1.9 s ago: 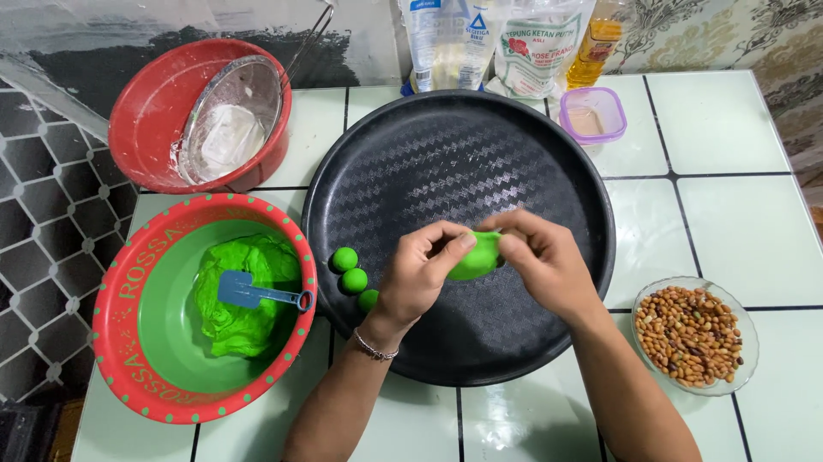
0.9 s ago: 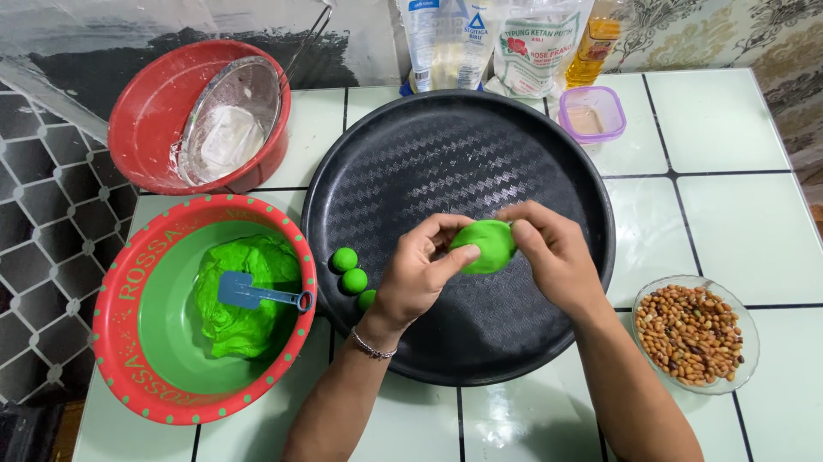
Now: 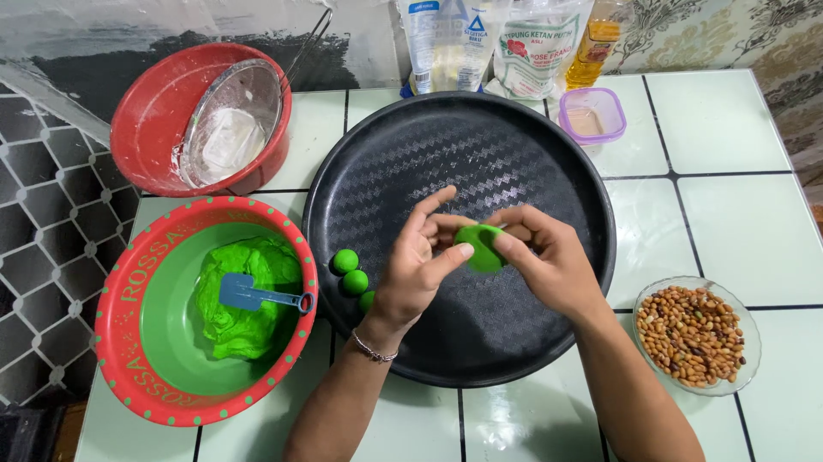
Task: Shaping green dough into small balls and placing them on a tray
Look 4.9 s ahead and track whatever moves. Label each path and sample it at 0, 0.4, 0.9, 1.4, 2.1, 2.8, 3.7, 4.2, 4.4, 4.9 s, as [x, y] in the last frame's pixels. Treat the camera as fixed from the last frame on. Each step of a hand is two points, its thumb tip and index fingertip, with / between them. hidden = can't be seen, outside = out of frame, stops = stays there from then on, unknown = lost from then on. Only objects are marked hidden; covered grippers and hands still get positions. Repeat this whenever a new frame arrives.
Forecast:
piece of green dough: [480, 248] [509, 273] [484, 267] [434, 244] [463, 267] [486, 268] [456, 255] [440, 242] [443, 244] [430, 240]
left hand: [473, 251]/[455, 192] [441, 215]/[482, 207] [449, 218]/[509, 233] [401, 206]/[462, 182] [398, 227]/[480, 193] [425, 214]/[503, 220] [399, 208]/[481, 198] [380, 206]/[451, 189] [386, 208]/[457, 190] [369, 204]/[443, 186]
right hand: [494, 237]/[482, 226] [500, 251]/[500, 250] [499, 234]/[496, 231] [460, 299]/[442, 255] [495, 263]/[497, 239] [515, 221]/[508, 212] [469, 294]/[455, 229] [446, 314]/[423, 261] [439, 318]/[419, 267] [452, 297]/[440, 236]

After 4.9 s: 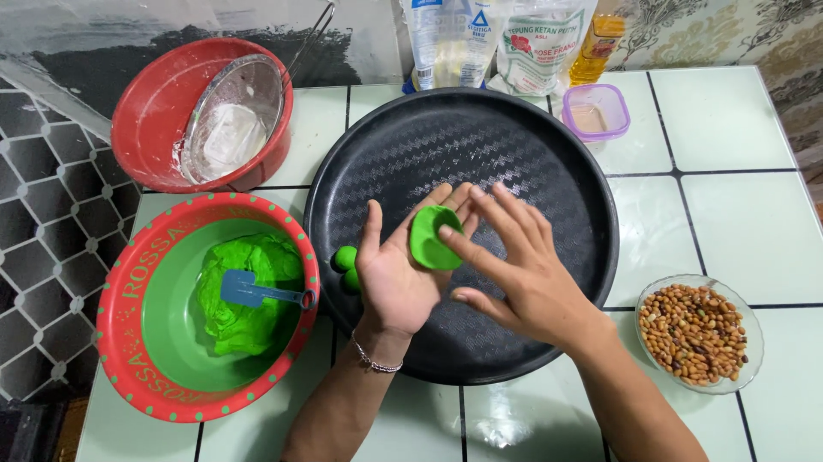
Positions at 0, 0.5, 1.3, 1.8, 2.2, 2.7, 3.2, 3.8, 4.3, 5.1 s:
piece of green dough: [435, 239] [460, 252] [438, 238] [454, 250] [450, 244] [426, 235] [432, 239] [435, 241] [453, 247] [453, 250]
left hand: [373, 202]/[447, 184] [406, 205]/[484, 194] [426, 231]/[448, 182] [409, 209]/[471, 189] [415, 210]/[464, 192] [435, 230]/[434, 182] [402, 209]/[443, 186] [403, 208]/[450, 188] [420, 211]/[470, 197] [424, 212]/[472, 200]
right hand: [456, 296]/[444, 234] [464, 293]/[451, 230] [458, 297]/[449, 237] [458, 295]/[452, 228] [448, 314]/[441, 241] [667, 276]/[670, 265] [688, 316]/[672, 306] [693, 318]/[685, 307] [632, 271]/[628, 253] [482, 255]/[453, 239]

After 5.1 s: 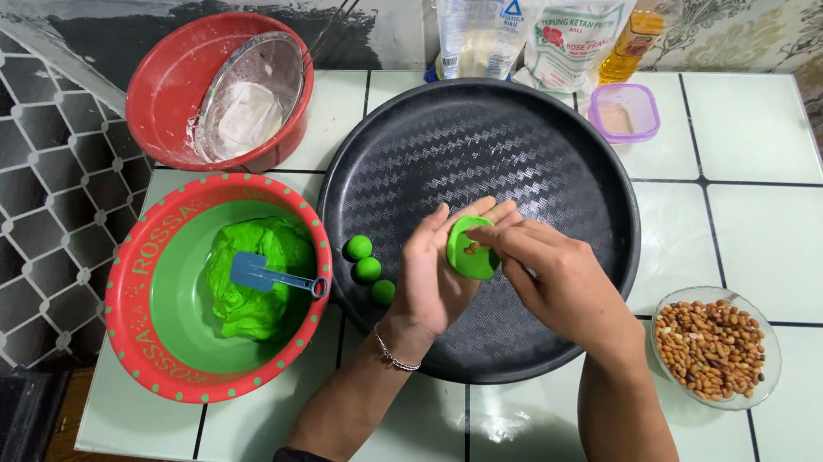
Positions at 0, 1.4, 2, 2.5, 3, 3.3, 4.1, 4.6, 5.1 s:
piece of green dough: [473, 248] [472, 244] [483, 253] [489, 236] [488, 229] [470, 216] [469, 210] [470, 209] [474, 214]
left hand: [445, 206]/[494, 197] [445, 198]/[518, 198] [448, 202]/[500, 197] [472, 225]/[493, 206] [494, 241]/[499, 206] [462, 221]/[472, 194] [474, 223]/[474, 193] [472, 222]/[475, 197] [478, 226]/[480, 200]
right hand: [505, 255]/[475, 236] [496, 255]/[494, 242] [506, 239]/[486, 216] [511, 229]/[515, 219] [509, 220]/[506, 209] [494, 235]/[499, 201] [497, 225]/[499, 215] [502, 223]/[502, 214] [509, 221]/[508, 218]

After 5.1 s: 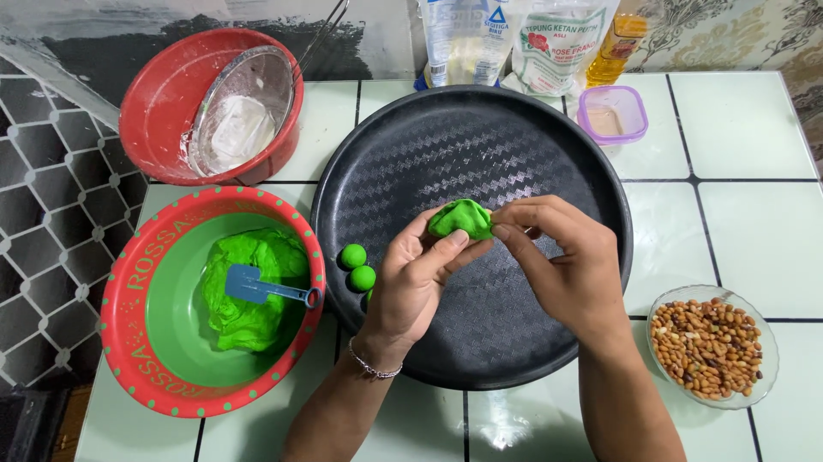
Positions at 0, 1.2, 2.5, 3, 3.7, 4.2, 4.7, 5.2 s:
piece of green dough: [460, 221] [471, 231] [483, 245] [491, 251] stops
left hand: [465, 233]/[467, 207] [476, 244]/[480, 215] [482, 255]/[483, 230] [488, 258]/[496, 235] [485, 259]/[491, 233] [484, 258]/[475, 234] [484, 255]/[493, 225] [486, 256]/[490, 216]
right hand: [494, 227]/[492, 224] [503, 225]/[499, 222] [506, 230]/[503, 218] [518, 228]/[508, 230] [518, 229]/[503, 227] [522, 229]/[499, 227] [512, 235]/[505, 231] [501, 239]/[499, 228]

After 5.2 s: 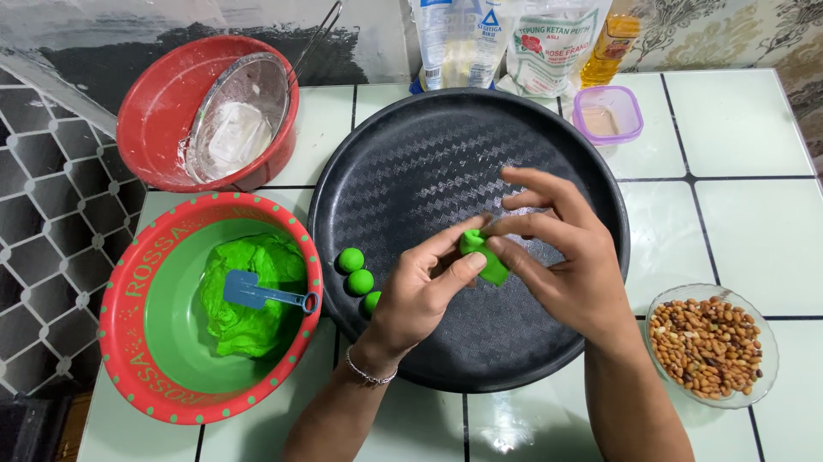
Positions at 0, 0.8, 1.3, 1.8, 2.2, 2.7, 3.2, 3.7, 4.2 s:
left hand: [480, 258]/[484, 218] [489, 261]/[495, 233] [488, 264]/[496, 231] [492, 267]/[501, 240] [492, 269]/[504, 242] [493, 272]/[505, 241] [492, 274]/[502, 248] [491, 273]/[499, 235] [489, 275]/[496, 238]
right hand: [494, 241]/[492, 230] [486, 251]/[483, 225] [490, 244]/[485, 237] [480, 254]/[477, 233] [475, 261]/[473, 241] [478, 254]/[474, 242] [471, 271]/[472, 244] [472, 270]/[473, 238] [471, 267]/[469, 228]

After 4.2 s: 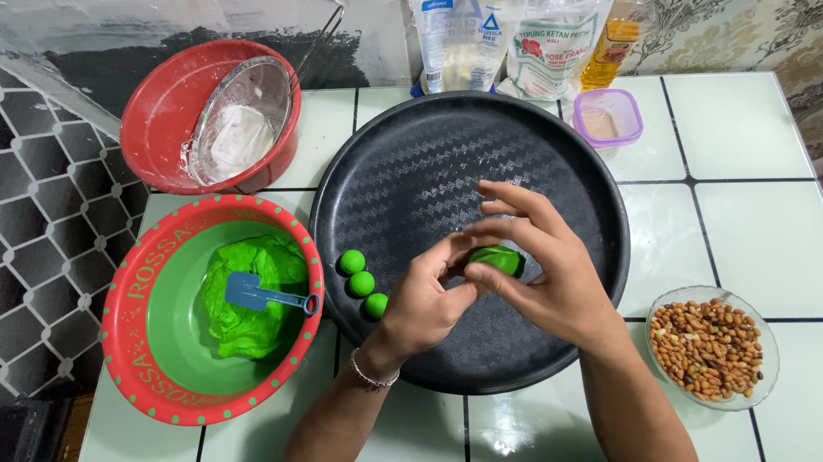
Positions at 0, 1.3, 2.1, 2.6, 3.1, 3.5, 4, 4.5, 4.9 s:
piece of green dough: [496, 262] [487, 254] [482, 252] [480, 250] [480, 250] [476, 246] [472, 240] [461, 221] [475, 230]
left hand: [489, 277]/[496, 239] [485, 265]/[487, 241] [480, 263]/[482, 235] [476, 262]/[480, 232] [474, 261]/[477, 230] [469, 256]/[472, 225] [464, 250]/[467, 220] [425, 226]/[447, 201] [443, 236]/[457, 213]
right hand: [471, 268]/[469, 230] [488, 252]/[479, 236] [497, 240]/[496, 232] [504, 234]/[497, 227] [507, 231]/[497, 212] [504, 228]/[508, 227] [508, 226]/[510, 226] [500, 235]/[502, 221] [504, 239]/[506, 209]

